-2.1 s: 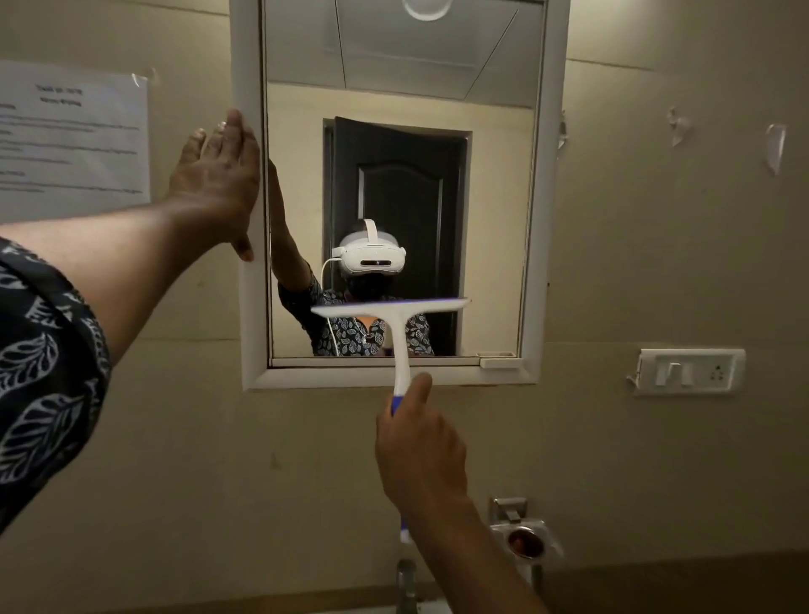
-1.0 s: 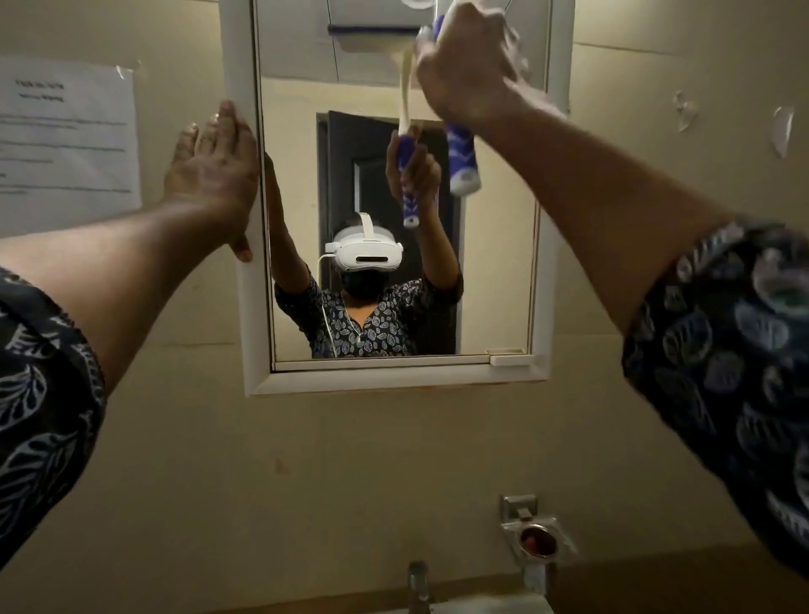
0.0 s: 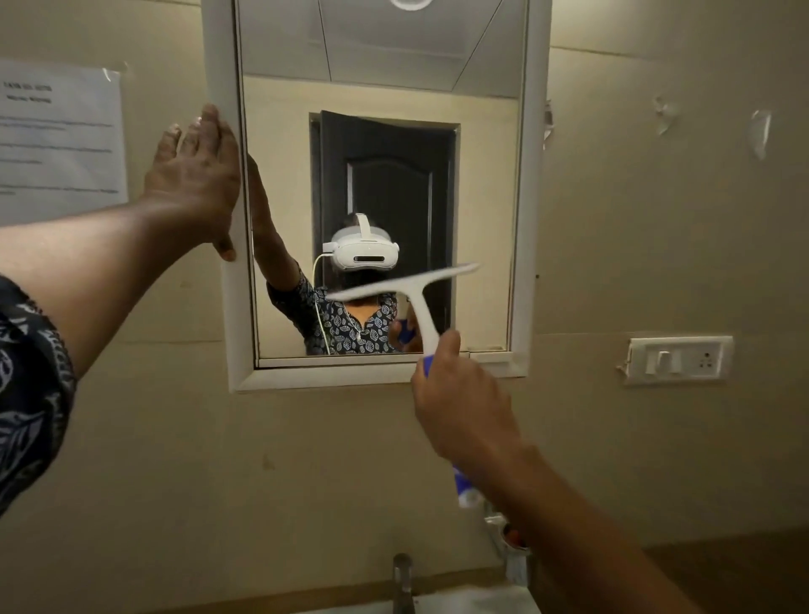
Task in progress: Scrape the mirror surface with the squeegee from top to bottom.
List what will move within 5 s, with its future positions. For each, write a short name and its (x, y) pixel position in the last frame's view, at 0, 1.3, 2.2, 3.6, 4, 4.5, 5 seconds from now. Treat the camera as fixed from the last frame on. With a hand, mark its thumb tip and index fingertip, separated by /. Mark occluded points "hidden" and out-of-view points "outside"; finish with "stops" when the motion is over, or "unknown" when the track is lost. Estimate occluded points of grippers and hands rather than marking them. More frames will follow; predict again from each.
white and blue squeegee: (431, 349) (477, 29) (466, 220) (350, 16) (333, 14) (333, 193) (333, 323)
left hand: (236, 262)/(220, 113) (233, 259)/(219, 118) (237, 262)/(220, 117) (225, 255)/(217, 125) (225, 252)/(220, 124) (234, 260)/(216, 122) (227, 247)/(218, 120)
right hand: (414, 358)/(430, 337) (456, 30)/(469, 37) (444, 223)/(459, 225) (330, 5)/(344, 35) (314, 18)/(333, 34) (311, 215)/(329, 210) (308, 327)/(333, 315)

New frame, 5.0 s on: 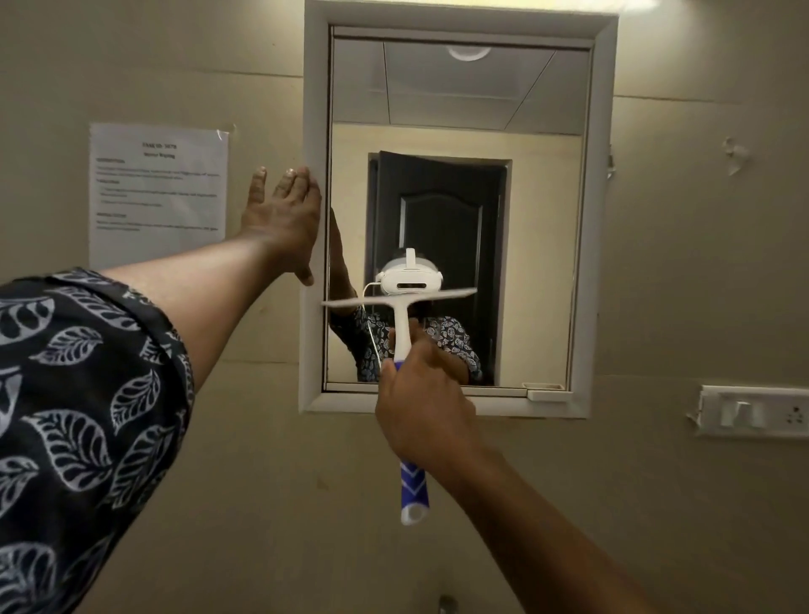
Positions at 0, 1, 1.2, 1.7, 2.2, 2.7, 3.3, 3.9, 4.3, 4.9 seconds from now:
white and blue squeegee: (402, 354) (507, 88) (506, 63) (500, 191) (477, 423) (474, 461) stops
left hand: (308, 280)/(310, 172) (309, 292)/(308, 177) (309, 294)/(307, 178) (312, 295)/(308, 177) (315, 299)/(309, 179) stops
right hand: (380, 357)/(401, 347) (490, 79)/(500, 97) (486, 64)/(494, 87) (477, 196)/(491, 207) (453, 423)/(467, 430) (450, 458)/(464, 460) (451, 458)/(465, 461) (451, 457)/(465, 455) stops

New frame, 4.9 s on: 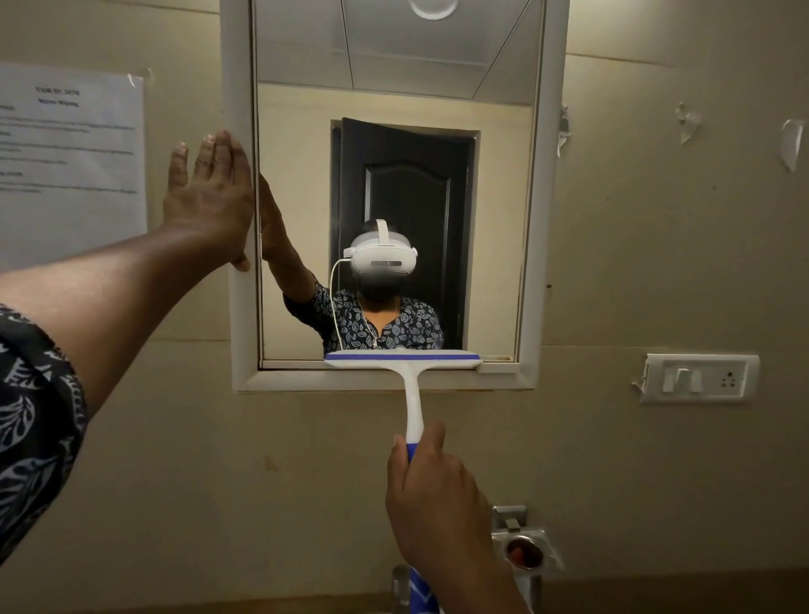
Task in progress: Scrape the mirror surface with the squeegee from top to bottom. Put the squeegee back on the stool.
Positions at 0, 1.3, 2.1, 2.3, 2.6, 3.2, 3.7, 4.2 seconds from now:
white and blue squeegee: (415, 436) (421, 371) (592, 436) (768, 518) outside outside outside outside
left hand: (245, 272)/(230, 139) (317, 324)/(260, 225) (490, 452)/(433, 320) (634, 527)/(567, 390) outside/(719, 474) outside outside outside
right hand: (388, 431)/(406, 424) (374, 379)/(408, 365) (532, 432)/(571, 427) (697, 502)/(738, 511) outside outside outside outside

